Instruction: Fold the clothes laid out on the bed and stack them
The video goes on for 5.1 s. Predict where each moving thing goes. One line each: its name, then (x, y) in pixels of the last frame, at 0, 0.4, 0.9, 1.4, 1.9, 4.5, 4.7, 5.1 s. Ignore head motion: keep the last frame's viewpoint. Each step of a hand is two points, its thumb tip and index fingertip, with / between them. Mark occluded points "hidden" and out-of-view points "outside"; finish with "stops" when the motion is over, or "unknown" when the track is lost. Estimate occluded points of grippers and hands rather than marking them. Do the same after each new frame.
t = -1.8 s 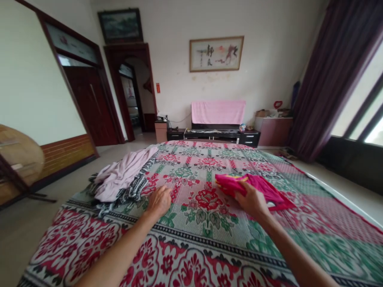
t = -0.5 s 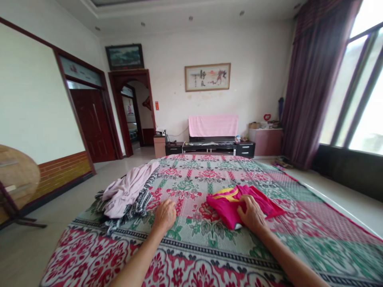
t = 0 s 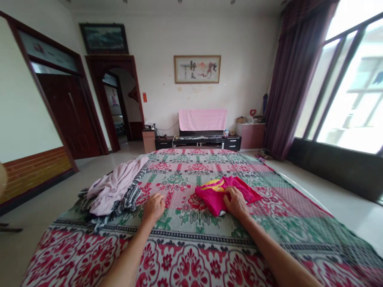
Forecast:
magenta shirt with yellow trim: (219, 196) (213, 194) (216, 226) (212, 222) (212, 209) (153, 165) (155, 189) (159, 194)
left hand: (162, 199)/(165, 199) (163, 199)/(167, 195) (184, 205)/(183, 194) (180, 202)/(182, 199) (184, 207)/(184, 194) (142, 131)/(146, 136) (145, 147)/(146, 149) (156, 189)/(152, 186)
right hand: (226, 195)/(225, 193) (209, 204)/(206, 205) (209, 207)/(207, 208) (219, 204)/(220, 210) (226, 182)/(222, 184) (234, 193)/(230, 192) stops

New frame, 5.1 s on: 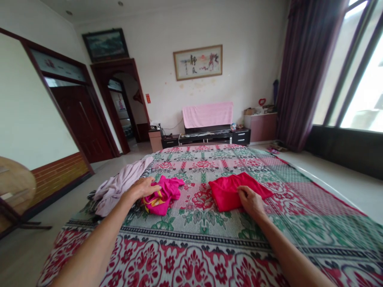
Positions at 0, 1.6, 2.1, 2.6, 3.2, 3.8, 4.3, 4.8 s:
magenta shirt with yellow trim: (162, 195) (124, 131) (123, 156) (121, 182) stops
red T-shirt with printed lettering: (237, 191) (237, 191) (237, 191) (237, 191) (238, 191) (225, 199) (223, 215) (207, 198)
left hand: (158, 189)/(155, 187) (100, 115)/(96, 105) unknown
right hand: (241, 191)/(237, 189) (240, 190)/(237, 189) (240, 190)/(237, 189) (240, 191)/(236, 189) (233, 194)/(232, 192) (202, 213)/(198, 215) (226, 210)/(228, 206) (227, 180)/(222, 179)

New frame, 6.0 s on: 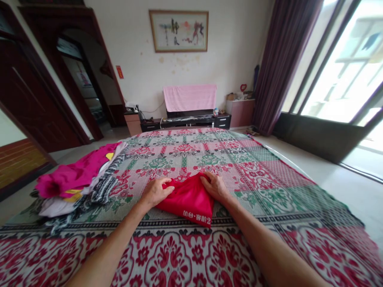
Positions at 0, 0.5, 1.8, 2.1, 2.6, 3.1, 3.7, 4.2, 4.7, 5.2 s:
red T-shirt with printed lettering: (187, 199) (187, 199) (183, 200) (186, 198) (191, 210) (189, 209) (190, 209) (190, 213) (143, 104) hidden
left hand: (172, 187)/(172, 181) (168, 186)/(173, 185) (161, 176)/(165, 174) (170, 178)/(172, 172) (182, 199)/(188, 196) (184, 190)/(185, 193) (180, 196)/(177, 198) (177, 199)/(174, 203) (131, 105)/(130, 106) unknown
right hand: (202, 178)/(202, 181) (202, 178)/(203, 183) (201, 183)/(201, 187) (203, 177)/(205, 184) (196, 185)/(195, 191) (192, 194)/(184, 186) (190, 198)/(186, 194) (214, 170)/(213, 170) stops

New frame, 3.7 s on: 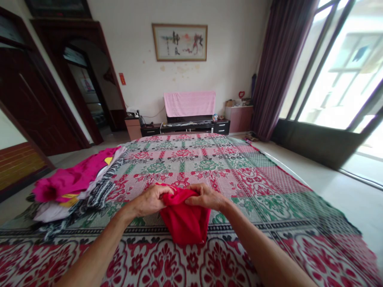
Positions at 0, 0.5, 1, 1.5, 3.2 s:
red T-shirt with printed lettering: (186, 215) (185, 219) (141, 111) hidden (143, 179)
left hand: (176, 201)/(173, 203) (173, 205)/(170, 208) (130, 112)/(130, 113) unknown
right hand: (186, 203)/(182, 199) (211, 176)/(210, 176) (214, 174)/(214, 176) (213, 175)/(213, 177) (210, 177)/(210, 177)

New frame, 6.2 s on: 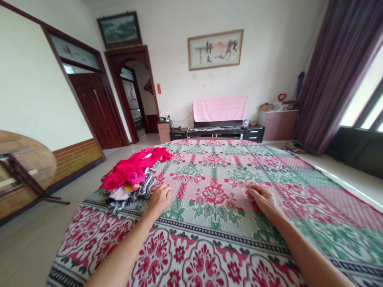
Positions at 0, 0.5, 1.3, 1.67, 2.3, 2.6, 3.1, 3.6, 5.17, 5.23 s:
red T-shirt with printed lettering: (135, 166) (135, 166) (135, 166) (135, 166) (135, 166) (137, 163) (145, 166) (173, 182) (217, 193) (221, 193)
left hand: (168, 192)/(171, 190) (168, 192)/(172, 190) (168, 192)/(172, 190) (167, 191)/(173, 187) (120, 171)/(106, 168) (118, 176)/(114, 180) (158, 182)/(161, 178) (190, 208)/(191, 209) (182, 198)/(185, 191) (185, 200)/(189, 196)
right hand: (246, 188)/(246, 188) (246, 188)/(245, 189) (244, 191)/(244, 189) (244, 191)/(244, 189) (245, 191)/(244, 189) (245, 191)/(244, 190) (245, 191)/(244, 189) (245, 189)/(244, 189) (269, 174)/(267, 168) (280, 175)/(280, 169)

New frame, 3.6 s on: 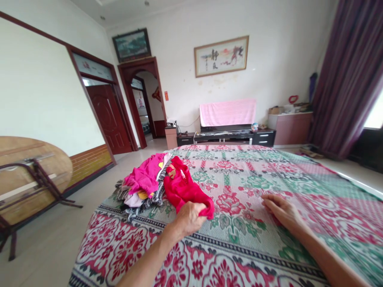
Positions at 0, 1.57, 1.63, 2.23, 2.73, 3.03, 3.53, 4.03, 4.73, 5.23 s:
red T-shirt with printed lettering: (186, 190) (232, 202) (236, 203) (232, 210) (227, 206) (216, 196) (216, 196) (214, 196) (221, 201) (224, 206)
left hand: (205, 218)/(206, 219) (195, 206)/(198, 200) (199, 209)/(203, 204) (193, 239)/(199, 231) (190, 218)/(195, 213) (187, 201)/(184, 207) (184, 198)/(184, 203) (182, 193)/(182, 198) (198, 203)/(199, 207) (186, 201)/(192, 196)
right hand: (264, 199)/(262, 199) (290, 183)/(287, 176) (303, 184)/(302, 177) (291, 197)/(287, 195) (288, 193)/(288, 190) (283, 191)/(284, 186) (251, 195)/(244, 192) (244, 189)/(242, 175) (230, 226)/(231, 229) (225, 241)/(215, 210)

